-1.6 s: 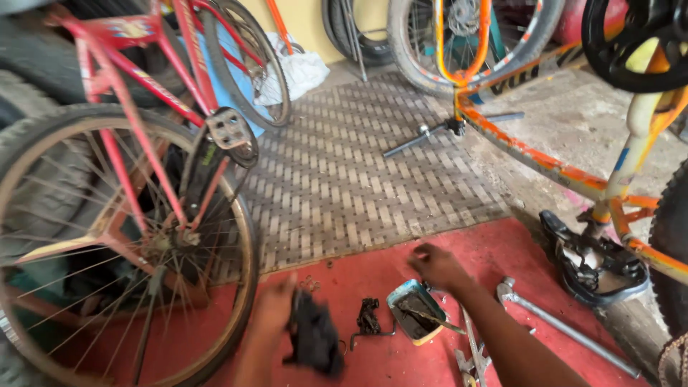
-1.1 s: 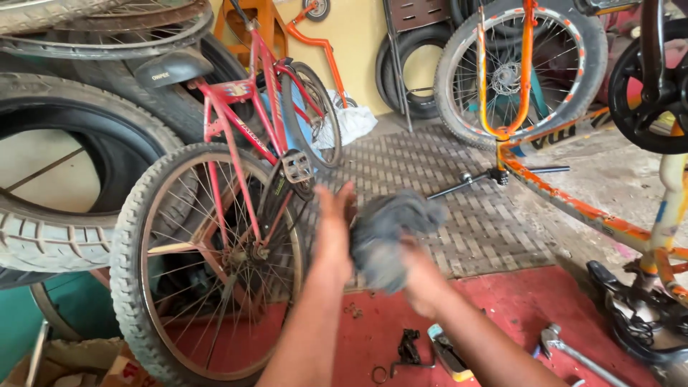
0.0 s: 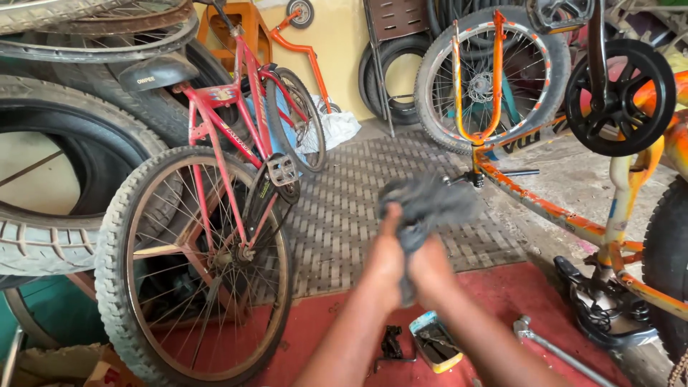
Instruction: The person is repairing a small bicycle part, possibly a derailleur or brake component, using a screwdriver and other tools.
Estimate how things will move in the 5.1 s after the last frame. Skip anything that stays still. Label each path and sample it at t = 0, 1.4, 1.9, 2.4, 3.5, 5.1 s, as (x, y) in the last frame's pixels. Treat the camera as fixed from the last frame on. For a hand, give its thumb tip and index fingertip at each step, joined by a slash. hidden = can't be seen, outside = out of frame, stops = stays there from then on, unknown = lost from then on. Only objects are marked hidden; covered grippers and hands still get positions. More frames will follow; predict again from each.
dark cloth rag: (421, 215) (368, 342) (352, 339) outside stops
left hand: (392, 210)/(414, 219) (334, 258)/(362, 251) (318, 289)/(316, 267) (220, 300)/(231, 288) (289, 320)/(292, 296) (453, 239)/(451, 222)
right hand: (402, 230)/(392, 228) (357, 262)/(348, 248) (335, 301)/(338, 293) (139, 372)/(150, 348) outside/(138, 368) unknown

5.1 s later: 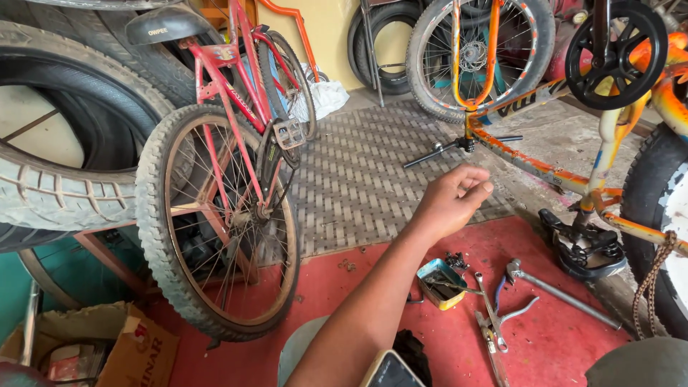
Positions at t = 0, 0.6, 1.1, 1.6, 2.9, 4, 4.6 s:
black rear derailleur: (457, 261) (457, 261) (457, 261) (457, 261) (433, 224) (425, 193) (429, 163)
greasy toothbrush: (456, 287) (456, 287) (456, 287) (456, 287) (456, 287) (460, 258) (492, 127)
left hand: (490, 188)/(485, 175) (464, 201)/(461, 192) (420, 291)/(429, 282) (426, 286)/(423, 278) (418, 208)/(430, 229) (417, 182)/(425, 193) (416, 152)/(434, 158)

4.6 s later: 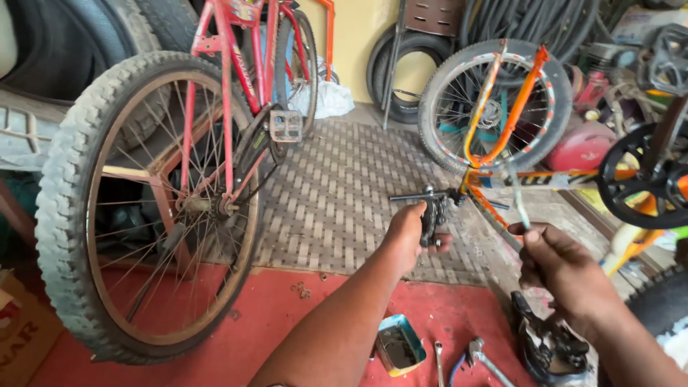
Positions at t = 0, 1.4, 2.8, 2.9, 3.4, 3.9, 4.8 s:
black rear derailleur: (432, 217) (447, 212) (447, 211) (447, 211) (444, 214) (443, 216) (431, 204)
greasy toothbrush: (520, 206) (462, 228) (493, 220) (493, 215) (486, 217) (473, 224) (456, 230)
left hand: (423, 201)/(439, 214) (429, 190)/(436, 198) (438, 185)/(446, 197) (435, 186)/(448, 200) (434, 193)/(431, 193) (432, 187)/(447, 194) (415, 184)/(417, 187)
right hand: (531, 240)/(512, 239) (472, 253)/(467, 226) (499, 249)/(498, 223) (497, 248)/(495, 223) (497, 247)/(497, 221) (485, 250)/(483, 227) (467, 261)/(461, 231)

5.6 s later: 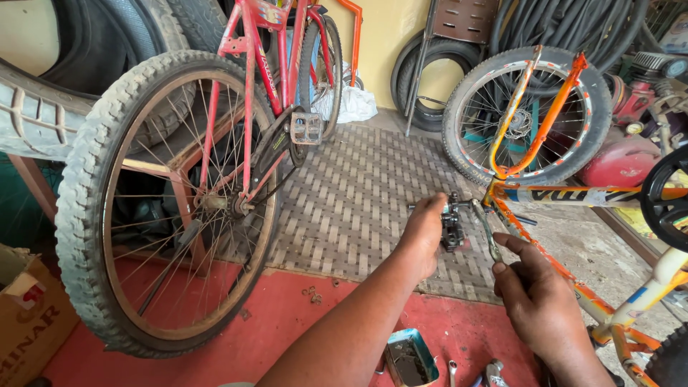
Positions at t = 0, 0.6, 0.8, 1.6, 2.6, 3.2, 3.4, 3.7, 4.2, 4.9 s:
black rear derailleur: (451, 225) (450, 223) (461, 232) (454, 234) (448, 232) (441, 221) (438, 226) (450, 225) (450, 227) (455, 219)
greasy toothbrush: (489, 235) (479, 244) (491, 242) (462, 239) (472, 247) (484, 239) (471, 251) (459, 241) (464, 245) (461, 239)
left hand: (442, 194)/(450, 199) (439, 191)/(452, 192) (459, 197)/(465, 206) (443, 194)/(452, 203) (434, 192)/(434, 201) (439, 187)/(434, 202) (428, 181)/(429, 198) (438, 180)/(448, 201) (426, 185)/(445, 200) (442, 193)/(454, 201)
right hand: (498, 269)/(500, 242) (488, 279)/(486, 243) (494, 275)/(495, 234) (471, 273)/(469, 236) (479, 277)/(473, 241) (488, 273)/(489, 237) (476, 280)/(474, 246) (468, 275)/(465, 245) (468, 282)/(464, 250) (469, 270)/(469, 240)

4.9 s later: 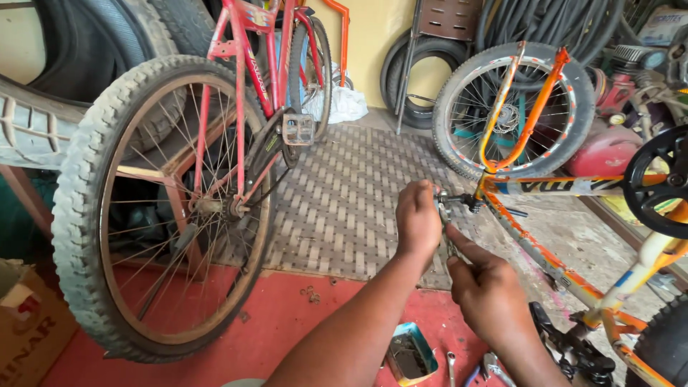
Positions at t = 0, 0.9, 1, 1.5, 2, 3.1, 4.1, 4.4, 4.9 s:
black rear derailleur: (442, 212) (450, 226) (448, 223) (448, 230) (461, 239) (447, 238) (432, 235) (427, 234) (446, 230)
greasy toothbrush: (447, 231) (470, 227) (469, 228) (472, 239) (482, 236) (472, 244) (447, 249) (444, 250) (458, 241)
left hand: (428, 187)/(440, 194) (437, 197)/(444, 207) (435, 191)/(441, 202) (452, 201)/(445, 204) (460, 215)/(455, 206) (454, 188)/(449, 218) (424, 185)/(443, 211) (415, 185)/(434, 208) (430, 189)/(448, 204)
right hand: (456, 261)/(454, 231) (473, 250)/(474, 219) (471, 254)/(471, 224) (480, 257)/(477, 234) (489, 254)/(484, 233) (478, 263)/(474, 236) (459, 270)/(453, 241) (457, 273)/(450, 242) (452, 259)/(456, 233)

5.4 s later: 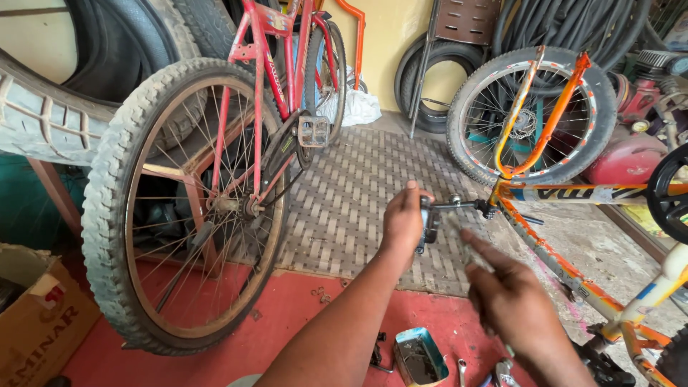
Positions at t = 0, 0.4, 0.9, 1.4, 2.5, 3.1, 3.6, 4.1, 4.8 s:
black rear derailleur: (428, 224) (413, 216) (432, 211) (431, 226) (449, 227) (468, 234) (508, 241) (495, 243) (483, 271)
greasy toothbrush: (466, 247) (445, 264) (475, 235) (459, 246) (479, 239) (496, 241) (571, 244) (564, 242) (557, 251)
left hand: (414, 184)/(434, 201) (390, 177)/(412, 191) (440, 192)/(420, 189) (401, 181)/(428, 199) (438, 184)/(454, 199) (461, 201)/(466, 209) (495, 209)/(523, 230) (506, 233)/(489, 216) (508, 265)/(508, 246)
right hand: (465, 265)/(462, 238) (453, 281)/(450, 250) (479, 257)/(481, 235) (460, 273)/(462, 239) (479, 266)/(481, 235) (481, 257)/(487, 256) (525, 253)/(532, 254) (528, 249)/(519, 257) (499, 279)/(511, 244)

